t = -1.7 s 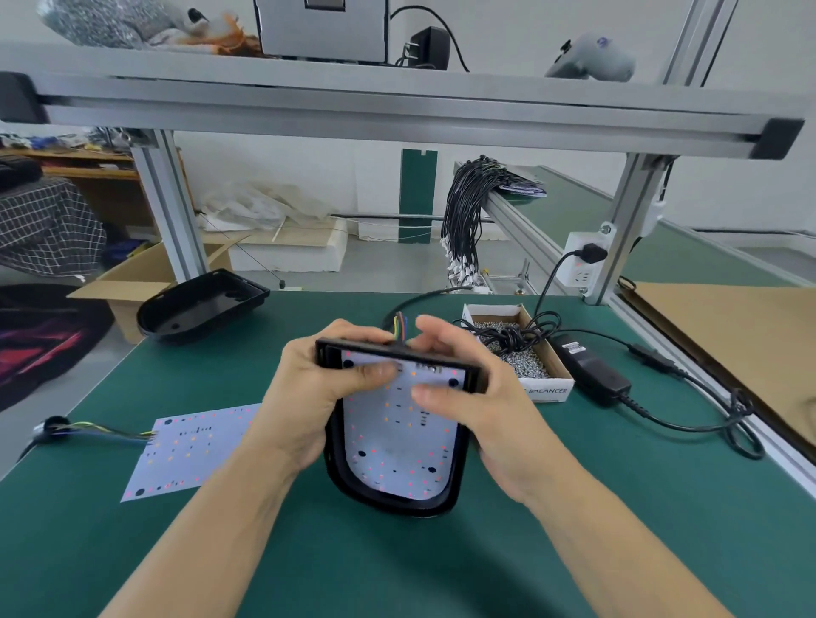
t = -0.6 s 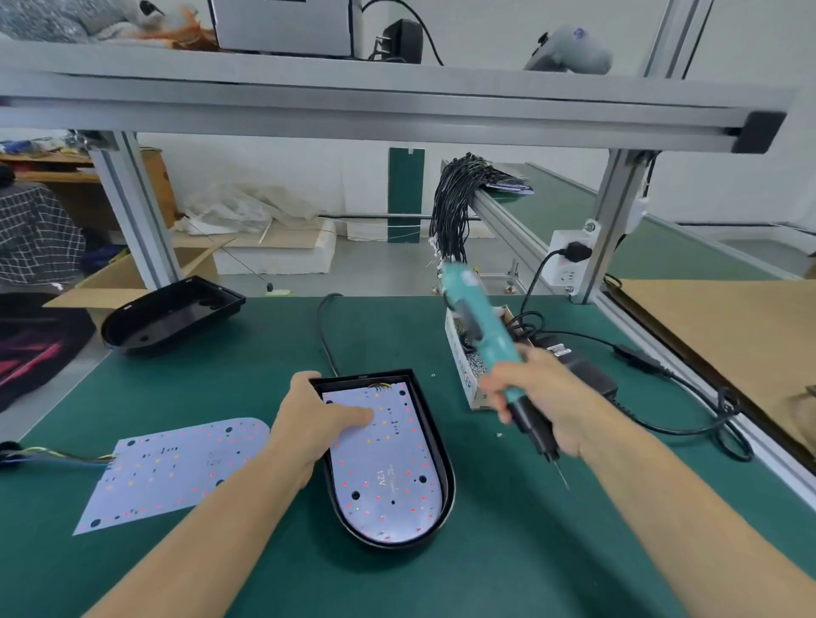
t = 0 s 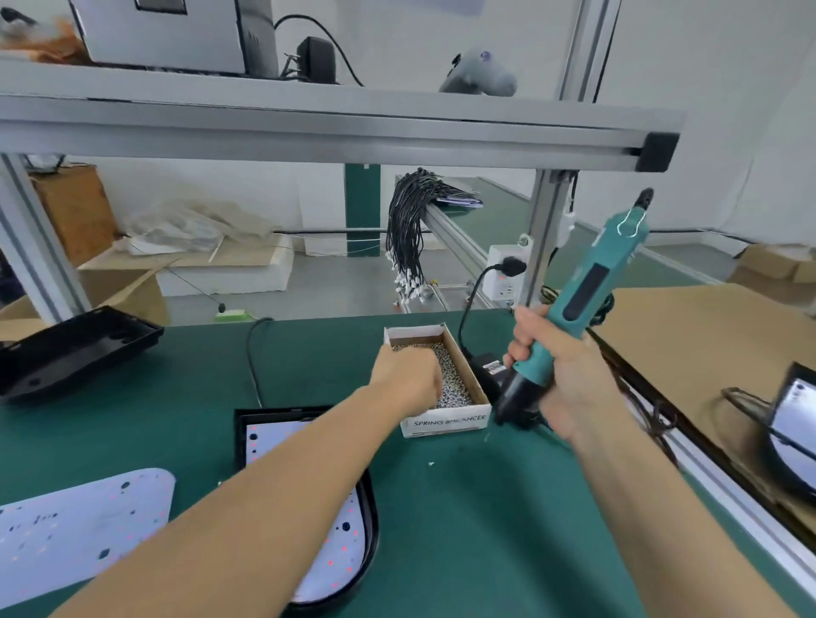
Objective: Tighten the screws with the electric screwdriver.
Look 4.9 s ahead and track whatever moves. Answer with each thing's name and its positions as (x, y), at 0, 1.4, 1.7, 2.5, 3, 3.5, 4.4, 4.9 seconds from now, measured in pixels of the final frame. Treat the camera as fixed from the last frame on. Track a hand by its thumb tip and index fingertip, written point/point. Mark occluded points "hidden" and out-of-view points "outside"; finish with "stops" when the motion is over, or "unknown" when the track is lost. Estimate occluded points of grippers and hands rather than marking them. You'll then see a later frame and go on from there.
teal electric screwdriver: (576, 306) (556, 315) (544, 307) (514, 272) (507, 277) (502, 285) (487, 324) (477, 327)
left hand: (431, 382)/(439, 390) (436, 372)/(434, 373) (429, 366)/(426, 374) (334, 423)/(339, 403) (341, 422)/(346, 402) (348, 424)/(346, 405) (337, 418)/(331, 384) (268, 396)/(260, 358)
right hand: (513, 316)/(532, 318) (487, 326)/(516, 332) (477, 323)/(505, 329) (436, 266)/(479, 284) (432, 270)/(475, 283) (428, 279)/(467, 289) (431, 299)/(461, 323) (417, 313)/(446, 334)

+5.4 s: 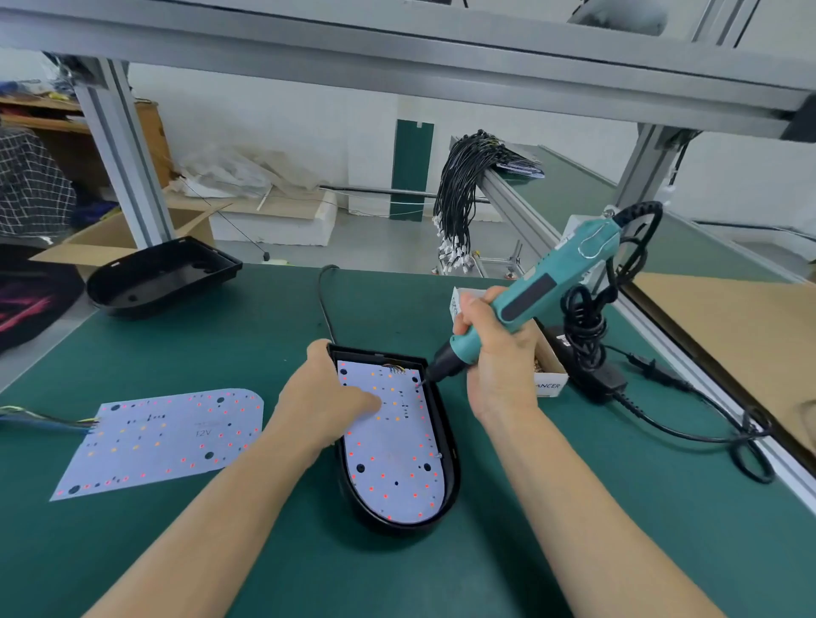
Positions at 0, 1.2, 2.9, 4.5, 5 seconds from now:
teal electric screwdriver: (525, 299) (687, 300) (577, 232) (573, 270) (588, 282)
left hand: (370, 403)/(346, 368) (464, 322)/(475, 322) (359, 341)/(358, 345) (375, 347)/(379, 337) (365, 313)/(372, 326)
right hand: (462, 301)/(481, 313) (739, 264)/(653, 292) (604, 209)/(521, 231) (618, 246)/(531, 264) (638, 250)/(550, 265)

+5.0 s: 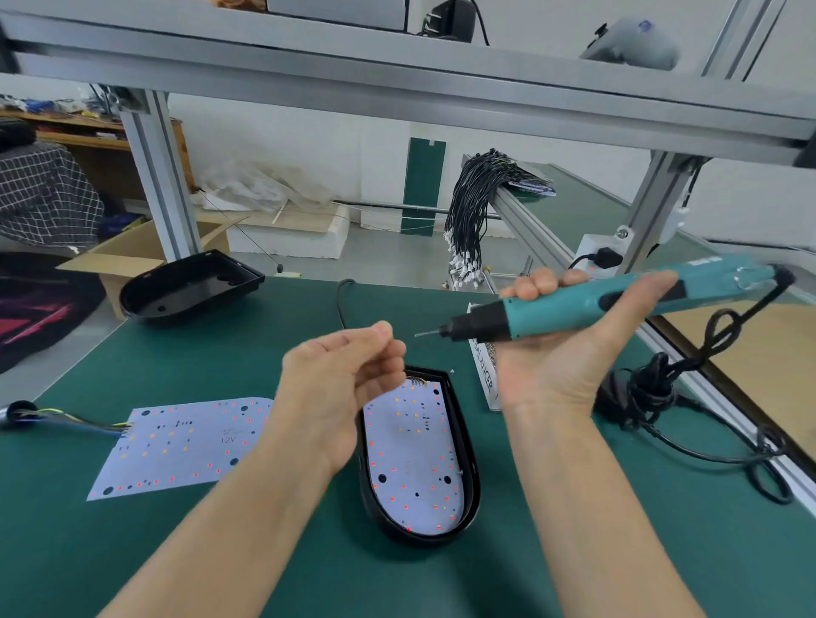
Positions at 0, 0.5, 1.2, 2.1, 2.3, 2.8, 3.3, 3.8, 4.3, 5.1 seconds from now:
teal electric screwdriver: (606, 302) (623, 307) (659, 323) (712, 337) (697, 318) (642, 263) (633, 270) (624, 272) (627, 273) (612, 297)
left hand: (389, 327)/(396, 340) (428, 410)/(430, 415) (442, 455)/(460, 466) (455, 452)/(468, 464) (448, 397)/(446, 408) (431, 361)/(433, 365) (427, 368)/(431, 375) (429, 379)/(415, 366) (425, 379)/(409, 365) (424, 366)/(410, 349)
right hand: (655, 273)/(569, 285) (676, 277)/(589, 298) (698, 292)/(615, 316) (775, 298)/(663, 329) (773, 279)/(652, 297) (609, 221)/(604, 267) (593, 226)/(595, 270) (584, 230)/(585, 276) (585, 233)/(590, 276) (567, 256)/(567, 287)

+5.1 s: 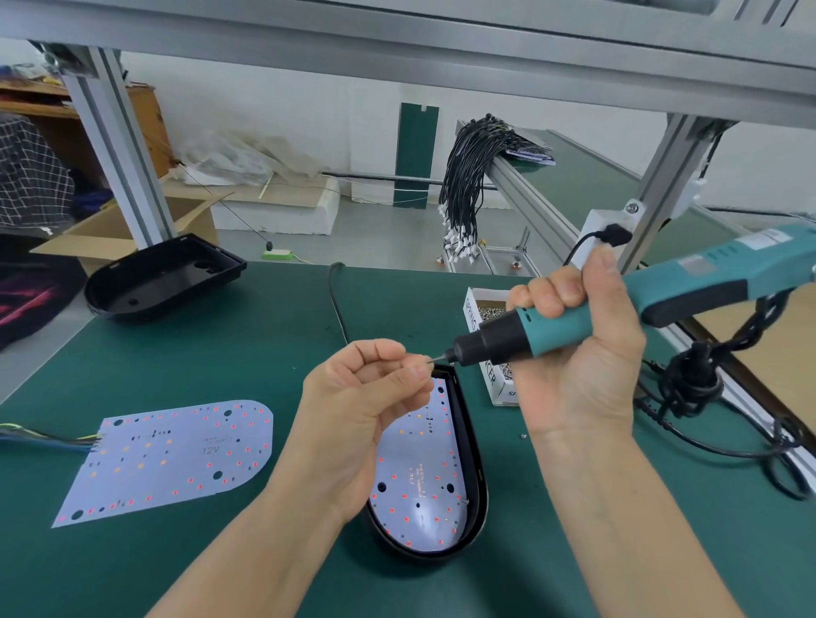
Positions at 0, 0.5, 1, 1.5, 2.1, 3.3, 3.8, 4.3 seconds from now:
teal electric screwdriver: (644, 297) (640, 304) (627, 296) (534, 301) (507, 300) (480, 271) (642, 264) (754, 292)
small silver screw: (428, 361) (443, 369) (426, 359) (388, 381) (369, 393) (358, 394) hidden hidden
left hand: (424, 377)/(407, 353) (439, 379)/(422, 357) (435, 343)/(407, 311) (392, 435)/(369, 432) (390, 433)/(369, 419) (397, 436)/(381, 418) (399, 390)/(355, 352) (442, 337)/(461, 348)
right hand: (590, 248)/(590, 284) (584, 261)/(591, 296) (575, 251)/(584, 285) (478, 275)/(500, 309) (449, 283)/(471, 314) (414, 329)/(410, 307) (690, 235)/(609, 261) (815, 250)/(716, 279)

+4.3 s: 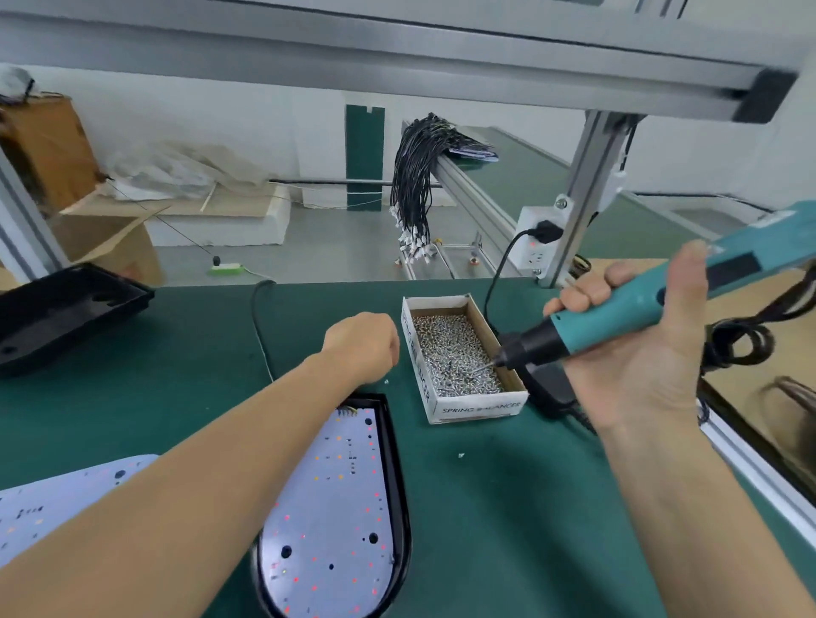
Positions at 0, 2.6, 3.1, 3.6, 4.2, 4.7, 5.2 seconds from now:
teal electric screwdriver: (657, 296) hidden hidden (548, 294) (556, 303) (568, 312) (522, 339)
small silver screw: hidden (357, 361) (362, 365) (360, 363) (372, 357) (384, 373) (376, 434)
left hand: (375, 354)/(397, 363) (354, 377)/(367, 364) (355, 375)/(359, 367) (353, 372)/(359, 366) (367, 366)/(371, 351) (315, 317)/(296, 304) (328, 460)/(303, 425)

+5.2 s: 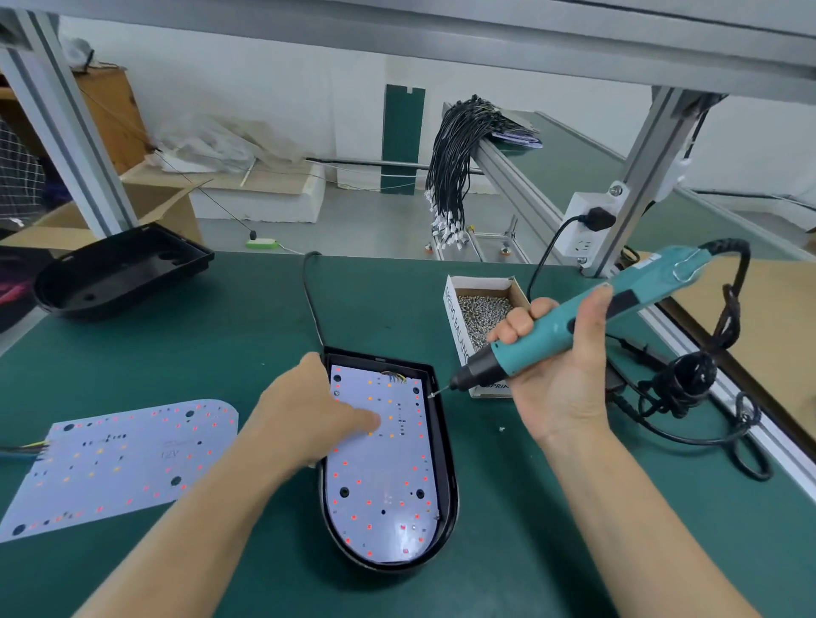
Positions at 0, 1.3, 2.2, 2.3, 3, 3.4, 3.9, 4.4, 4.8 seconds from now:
teal electric screwdriver: (584, 315) (652, 286) (754, 309) (763, 309) (679, 287) (633, 269) (619, 271) (626, 269) (628, 273)
left hand: (379, 418)/(353, 386) (376, 396)/(321, 351) (505, 348)/(503, 357) (518, 343)/(507, 347) (381, 334)/(387, 336) (374, 348)/(380, 350) (387, 348)/(392, 349) (380, 346)/(386, 343) (384, 351)/(391, 348)
right hand: (612, 290)/(542, 316) (695, 255)/(621, 274) (793, 265)/(701, 290) (798, 260)/(704, 286) (748, 242)/(614, 264) (736, 239)/(579, 251) (701, 231)/(573, 254) (708, 230)/(581, 255) (713, 232)/(589, 259)

